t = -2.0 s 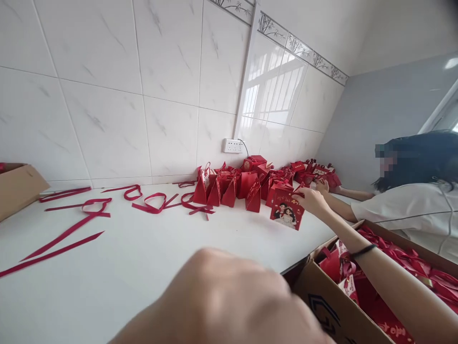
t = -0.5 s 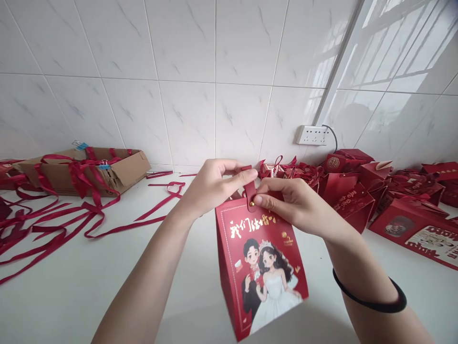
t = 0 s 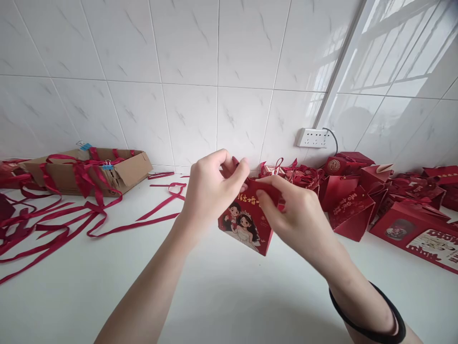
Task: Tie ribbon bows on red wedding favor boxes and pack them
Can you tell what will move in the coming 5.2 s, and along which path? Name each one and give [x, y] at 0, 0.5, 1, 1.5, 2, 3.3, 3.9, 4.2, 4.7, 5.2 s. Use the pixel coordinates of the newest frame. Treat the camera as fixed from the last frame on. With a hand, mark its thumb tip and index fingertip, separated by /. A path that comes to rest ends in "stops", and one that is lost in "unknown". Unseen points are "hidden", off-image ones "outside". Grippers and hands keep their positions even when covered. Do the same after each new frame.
red favor box with cartoon bride and groom: [248, 218] [265, 242] [265, 243] [266, 249] [273, 256] [279, 265] [289, 272] stops
left hand: [250, 160]/[235, 181] [261, 175]/[256, 190] [265, 167]/[253, 188] [269, 167]/[252, 193] [270, 168]/[255, 194] [276, 175]/[261, 202] [272, 203]/[273, 216] [273, 210]/[277, 217] [273, 205]/[270, 218] [280, 208]/[278, 216]
right hand: [260, 194]/[252, 190] [267, 194]/[261, 195] [264, 192]/[263, 182] [275, 186]/[264, 187] [271, 191]/[267, 191] [272, 197]/[272, 208] [274, 207]/[282, 206] [278, 211]/[282, 207] [277, 211]/[280, 205] [278, 216]/[284, 214]

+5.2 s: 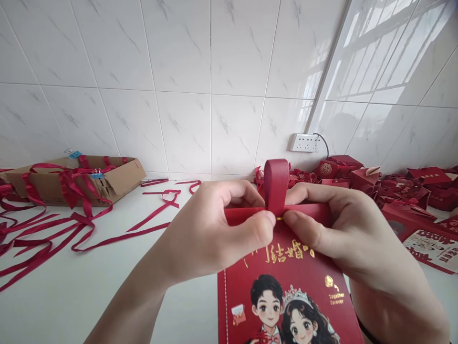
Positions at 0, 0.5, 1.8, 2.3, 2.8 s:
red favor box with cartoon bride and groom: [286, 287] [285, 287] [288, 201] [315, 222] [296, 202]
left hand: [272, 216]/[270, 225] [271, 218]/[269, 239] [291, 215]/[279, 173] [326, 289]/[303, 161] [300, 232]/[284, 169]
right hand: [270, 225]/[277, 222] [274, 222]/[270, 225] [273, 182]/[265, 193] unknown

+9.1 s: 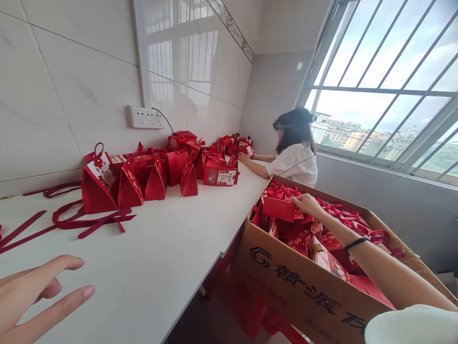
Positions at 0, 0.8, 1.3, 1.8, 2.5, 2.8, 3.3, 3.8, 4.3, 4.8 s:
red favor box with cartoon bride and groom: [279, 207] [274, 203] [271, 201] [271, 203] [271, 207] [271, 207] [271, 207] [271, 207] [271, 207] hidden
red triangular favor box with gold lettering: [189, 179] [189, 179] [189, 179] [189, 179] [188, 180] [176, 182] [171, 188] [161, 187] [132, 188] [132, 188]

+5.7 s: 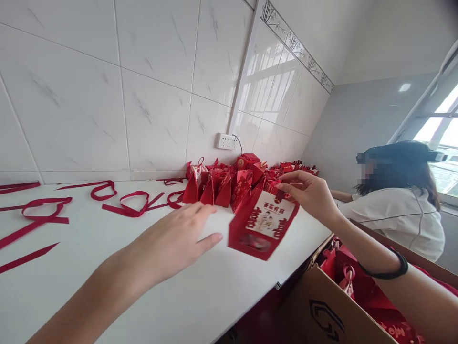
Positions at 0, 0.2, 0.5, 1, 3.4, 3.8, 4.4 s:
red favor box with white card and window: [264, 221] [221, 234] [195, 273] [183, 244] hidden [206, 242] [203, 244]
left hand: [218, 230]/[215, 213] [229, 214]/[217, 178] [203, 191]/[204, 201] [181, 174]/[176, 200] unknown
right hand: [277, 184]/[279, 182] [245, 187]/[249, 184] [191, 185]/[197, 177] [193, 187]/[191, 178] unknown

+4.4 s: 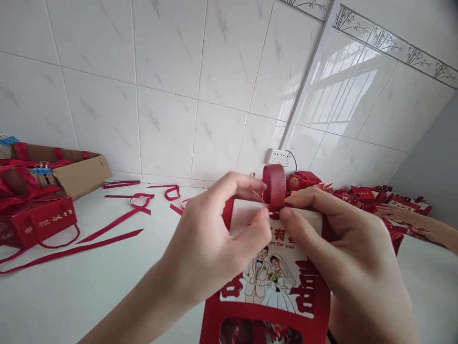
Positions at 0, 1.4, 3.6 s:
red favor box with white card and window: [268, 277] [261, 283] [269, 219]
left hand: [264, 211]/[266, 194] [264, 197]/[258, 215] [279, 238]/[255, 229]
right hand: [279, 211]/[283, 225] [265, 218]/[257, 223] unknown

